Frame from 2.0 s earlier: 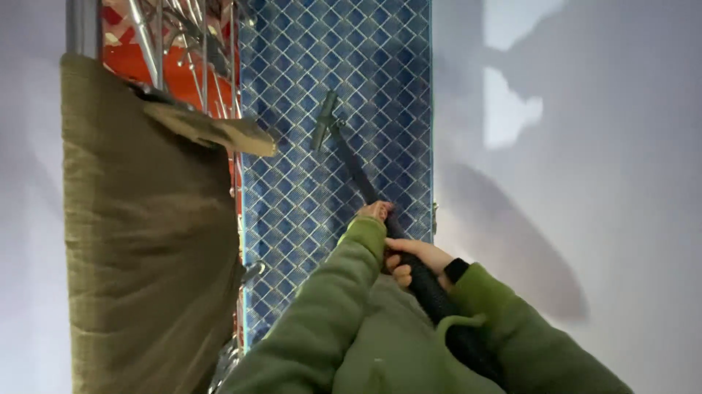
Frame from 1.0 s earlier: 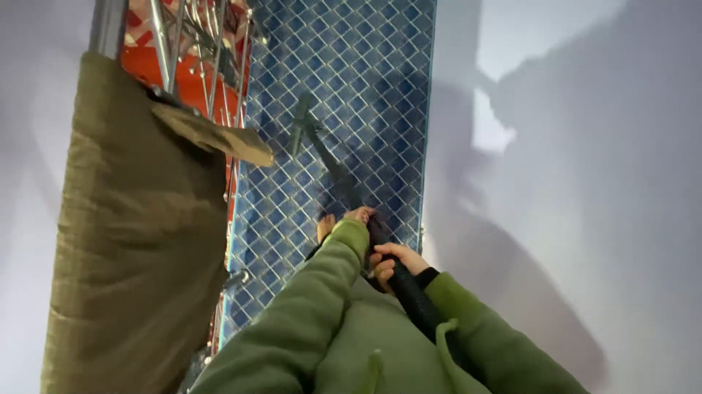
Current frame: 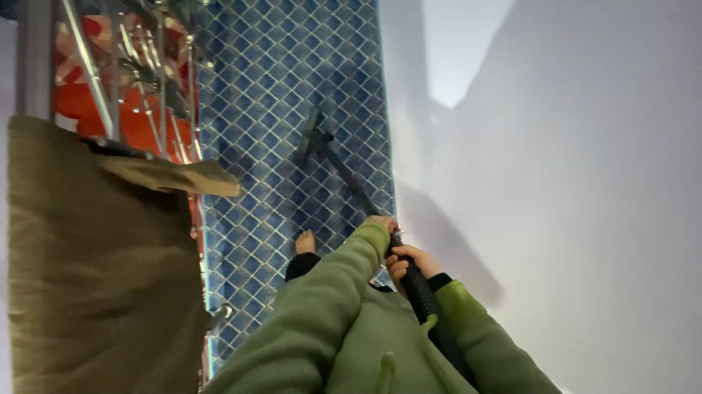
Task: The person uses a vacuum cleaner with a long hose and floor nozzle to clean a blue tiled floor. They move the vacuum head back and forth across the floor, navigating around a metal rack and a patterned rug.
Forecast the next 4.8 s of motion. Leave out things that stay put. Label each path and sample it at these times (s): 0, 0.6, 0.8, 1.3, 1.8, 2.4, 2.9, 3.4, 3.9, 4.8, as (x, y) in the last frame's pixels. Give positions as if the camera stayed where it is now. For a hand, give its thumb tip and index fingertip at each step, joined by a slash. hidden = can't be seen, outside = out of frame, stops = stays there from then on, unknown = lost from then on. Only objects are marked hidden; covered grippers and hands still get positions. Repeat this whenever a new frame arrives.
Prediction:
black vacuum wand with hose and floor nozzle: (365, 204) (366, 189) (312, 164) (269, 141) (356, 121) (354, 84) (280, 44) (337, 47) (393, 40) outside
left hand: (392, 224)/(393, 227) (370, 206)/(371, 212) (340, 186)/(339, 191) (304, 165)/(306, 171) (378, 156)/(372, 158) (380, 117)/(377, 123) (315, 83)/(317, 87) (364, 90)/(364, 96) (407, 84)/(413, 88) (311, 8)/(311, 13)
right hand: (392, 253)/(392, 256) (386, 248)/(388, 250) (335, 200)/(334, 206) (292, 165)/(295, 168) (383, 153)/(385, 158) (373, 117)/(373, 120) (301, 49)/(302, 54) (358, 54)/(359, 59) (400, 57)/(399, 63) outside

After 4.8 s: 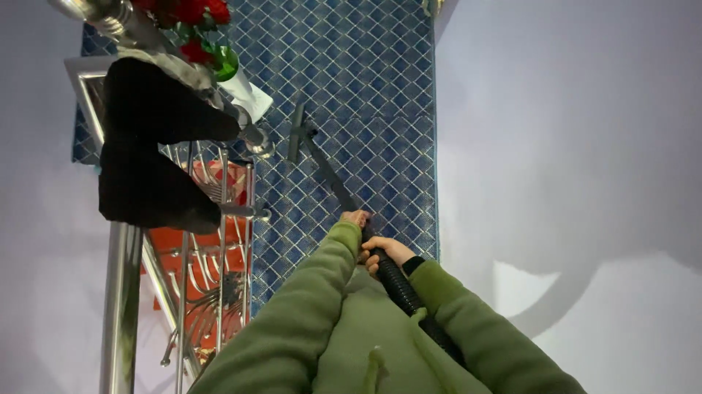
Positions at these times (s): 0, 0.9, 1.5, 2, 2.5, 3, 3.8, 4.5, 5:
black vacuum wand with hose and floor nozzle: (346, 199) (444, 195) (374, 126) (335, 93) (394, 91) (431, 73) (311, 21) outside outside
left hand: (370, 215)/(369, 217) (458, 221)/(463, 223) (393, 155)/(394, 161) (354, 121)/(356, 127) (418, 123)/(419, 128) (447, 115)/(450, 118) (334, 58)/(339, 64) (434, 39)/(439, 45) (427, 7)/(426, 15)
right hand: (366, 250)/(363, 252) (461, 247)/(459, 250) (392, 163)/(392, 166) (346, 114)/(346, 118) (419, 108)/(418, 114) (436, 95)/(436, 100) (327, 24)/(328, 28) outside outside

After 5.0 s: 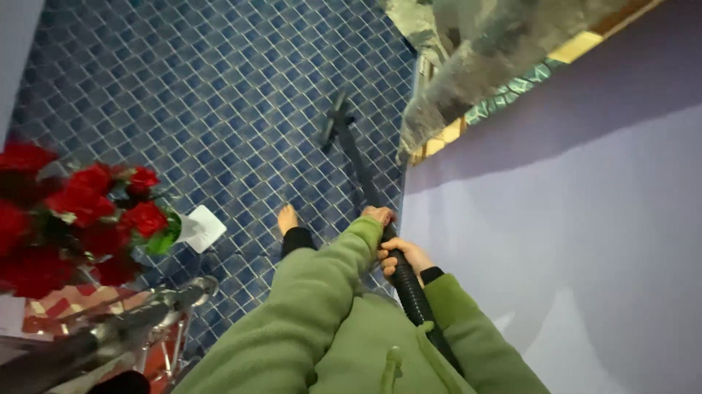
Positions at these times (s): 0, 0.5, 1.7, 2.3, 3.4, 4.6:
black vacuum wand with hose and floor nozzle: (371, 195) (256, 149) (335, 89) (202, 80) (253, 14) outside
left hand: (392, 219)/(391, 221) (289, 168)/(290, 173) (357, 111)/(359, 118) (242, 97)/(247, 112) (303, 39)/(307, 47) (186, 31)/(186, 33)
right hand: (383, 245)/(382, 248) (272, 180)/(273, 184) (352, 114)/(353, 118) (235, 89)/(237, 93) outside/(271, 0) outside

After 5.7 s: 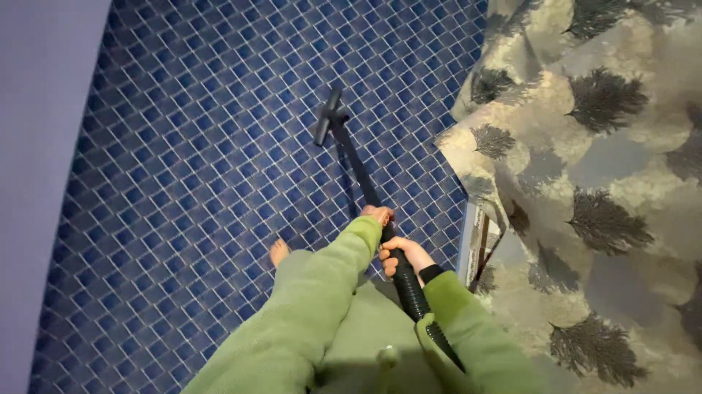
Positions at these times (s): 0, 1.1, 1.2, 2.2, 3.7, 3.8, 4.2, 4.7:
black vacuum wand with hose and floor nozzle: (371, 195) (226, 149) (242, 144) (391, 115) (347, 50) (370, 48) (384, 31) outside
left hand: (387, 227)/(387, 226) (264, 159)/(273, 163) (287, 157)/(290, 164) (409, 151)/(403, 152) (380, 90)/(378, 96) (399, 92)/(400, 98) (409, 80)/(406, 83) (320, 28)/(323, 30)
right hand: (382, 246)/(381, 248) (249, 167)/(252, 170) (264, 161)/(266, 166) (392, 150)/(392, 155) (372, 52)/(370, 59) (391, 53)/(390, 61) (390, 41)/(392, 47) outside

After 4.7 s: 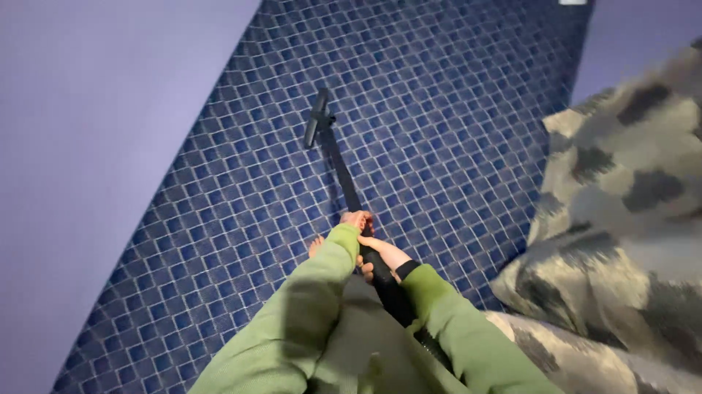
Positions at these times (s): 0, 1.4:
black vacuum wand with hose and floor nozzle: (352, 199) (385, 204)
left hand: (376, 220)/(378, 222) (393, 237)/(400, 237)
right hand: (356, 242)/(356, 254) (417, 241)/(407, 245)

